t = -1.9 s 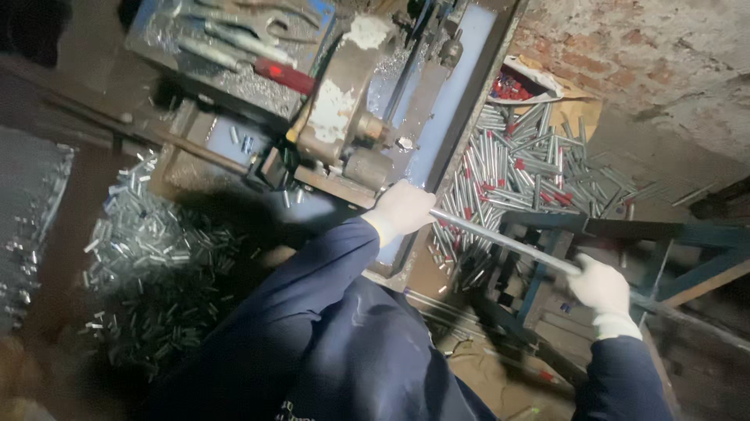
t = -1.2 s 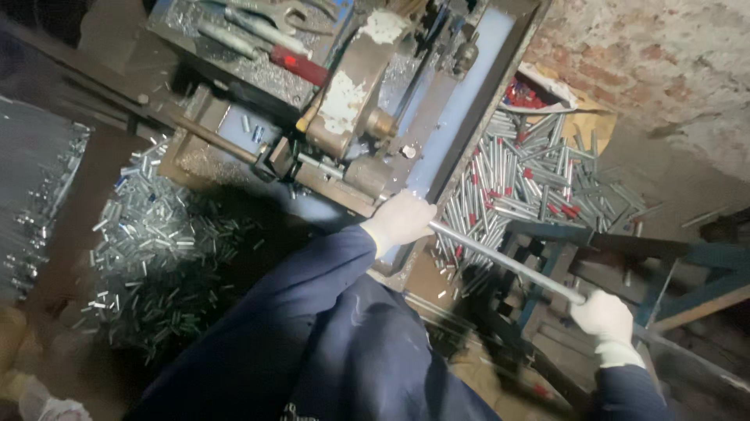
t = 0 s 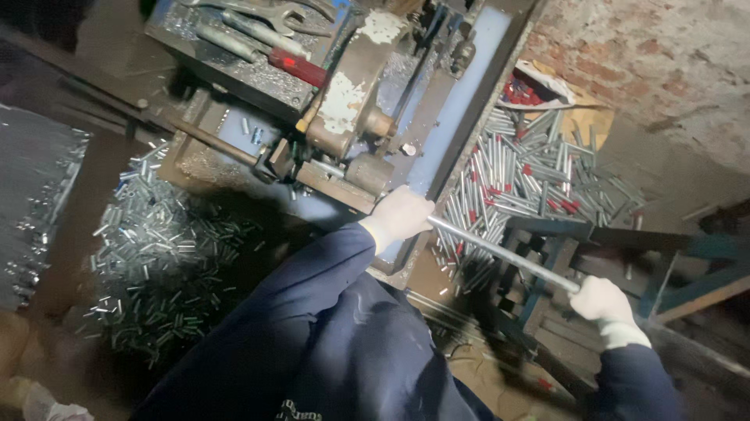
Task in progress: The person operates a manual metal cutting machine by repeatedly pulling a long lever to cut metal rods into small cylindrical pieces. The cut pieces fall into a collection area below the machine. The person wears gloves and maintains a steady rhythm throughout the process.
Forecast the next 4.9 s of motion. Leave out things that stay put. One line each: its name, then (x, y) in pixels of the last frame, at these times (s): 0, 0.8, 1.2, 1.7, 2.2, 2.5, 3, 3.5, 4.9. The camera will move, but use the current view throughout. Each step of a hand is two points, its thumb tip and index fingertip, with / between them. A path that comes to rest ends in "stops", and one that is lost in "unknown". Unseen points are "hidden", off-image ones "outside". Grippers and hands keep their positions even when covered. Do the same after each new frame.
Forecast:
long silver metal rod: (527, 265) (520, 254) (531, 261) (527, 263) (518, 250) (524, 256) (525, 268) (525, 268) (517, 255)
right hand: (571, 295)/(582, 296) (584, 294)/(592, 292) (537, 271)/(550, 271) (535, 277)/(550, 280) (541, 266)/(556, 274) (580, 284)/(584, 284) (574, 297)/(589, 300) (564, 293)/(576, 294) (574, 291)/(586, 293)

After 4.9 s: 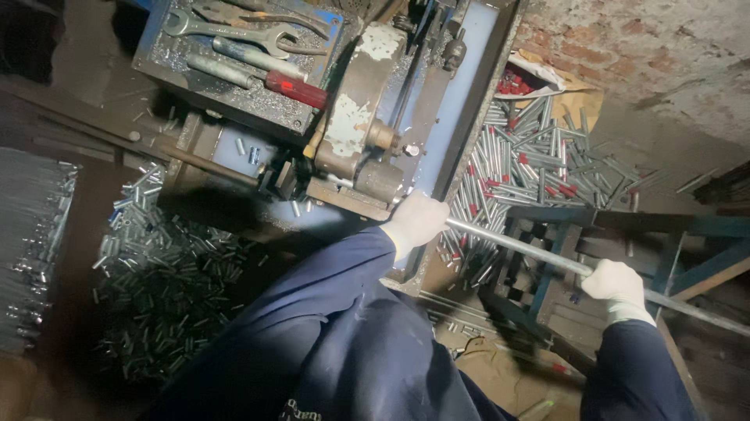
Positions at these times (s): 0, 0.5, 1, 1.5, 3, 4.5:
long silver metal rod: (527, 249) (540, 254) (543, 260) (537, 248) (539, 258) (542, 256)
right hand: (585, 278)/(597, 279) (553, 269)/(570, 265) (562, 275)/(572, 272) (571, 266)/(573, 262) (590, 283)/(603, 283) (565, 274)/(577, 274)

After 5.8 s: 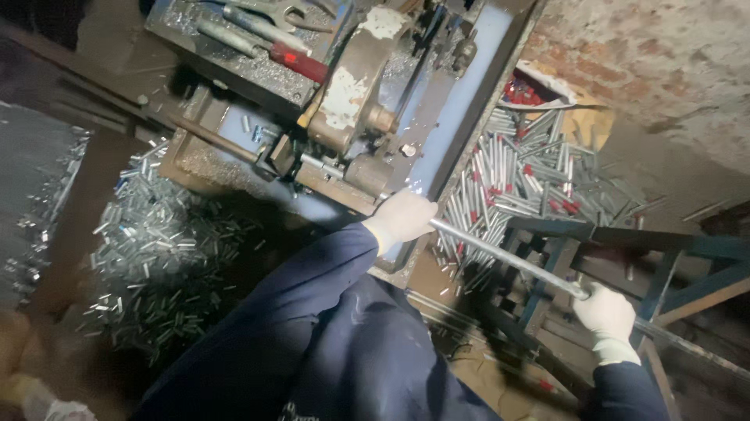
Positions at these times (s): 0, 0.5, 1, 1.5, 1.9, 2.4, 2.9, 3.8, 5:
right hand: (577, 292)/(582, 296) (568, 280)/(578, 295) (566, 288)/(567, 290) (573, 289)/(583, 293) (574, 291)/(590, 291) (551, 280)/(570, 273) (558, 290)/(565, 290) (587, 288)/(592, 282) (571, 292)/(586, 294)

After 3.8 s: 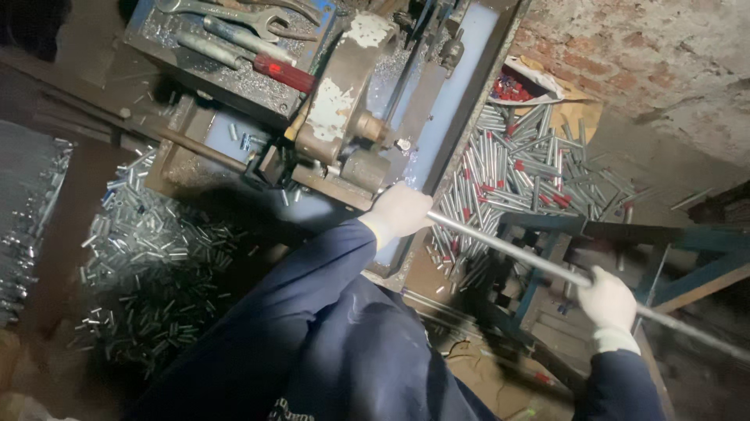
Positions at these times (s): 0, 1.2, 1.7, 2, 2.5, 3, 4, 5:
right hand: (583, 286)/(587, 279) (567, 290)/(582, 291) (568, 288)/(582, 292) (564, 288)/(578, 288) (570, 287)/(588, 293) (552, 275)/(574, 279) (550, 271)/(561, 274) (574, 296)/(593, 301)

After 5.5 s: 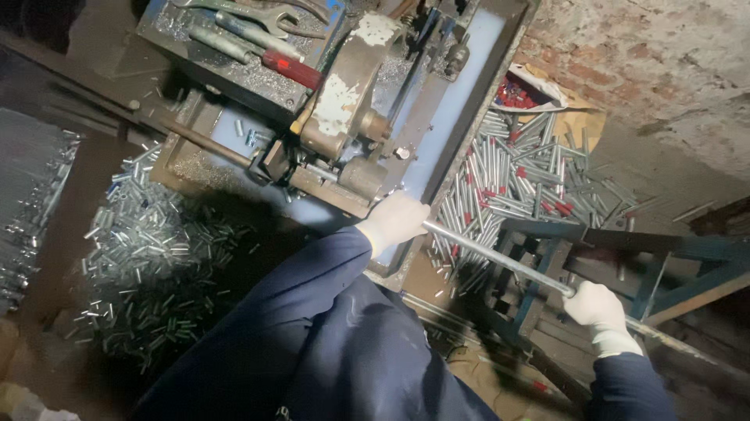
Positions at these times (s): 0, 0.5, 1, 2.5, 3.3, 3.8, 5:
long silver metal rod: (527, 271) (527, 269) (516, 260) (525, 257) (523, 268) (519, 264) (526, 264)
right hand: (566, 294)/(575, 299) (566, 295)/(581, 300) (565, 291)/(584, 298) (557, 283)/(561, 284) (585, 303)/(591, 298) (576, 280)/(585, 297) (572, 294)/(584, 297)

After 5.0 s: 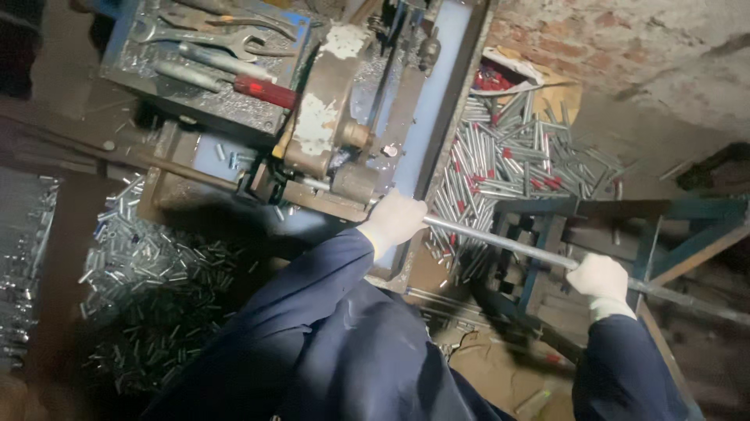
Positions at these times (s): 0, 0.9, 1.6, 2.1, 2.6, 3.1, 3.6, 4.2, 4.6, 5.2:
right hand: (573, 272)/(584, 274) (539, 257)/(557, 253) (540, 262)/(554, 262) (547, 255)/(556, 254) (587, 264)/(596, 271) (588, 280)/(599, 284) (582, 282)/(590, 281) (570, 275)/(582, 275) (568, 275)/(581, 274) (575, 272)/(588, 274)

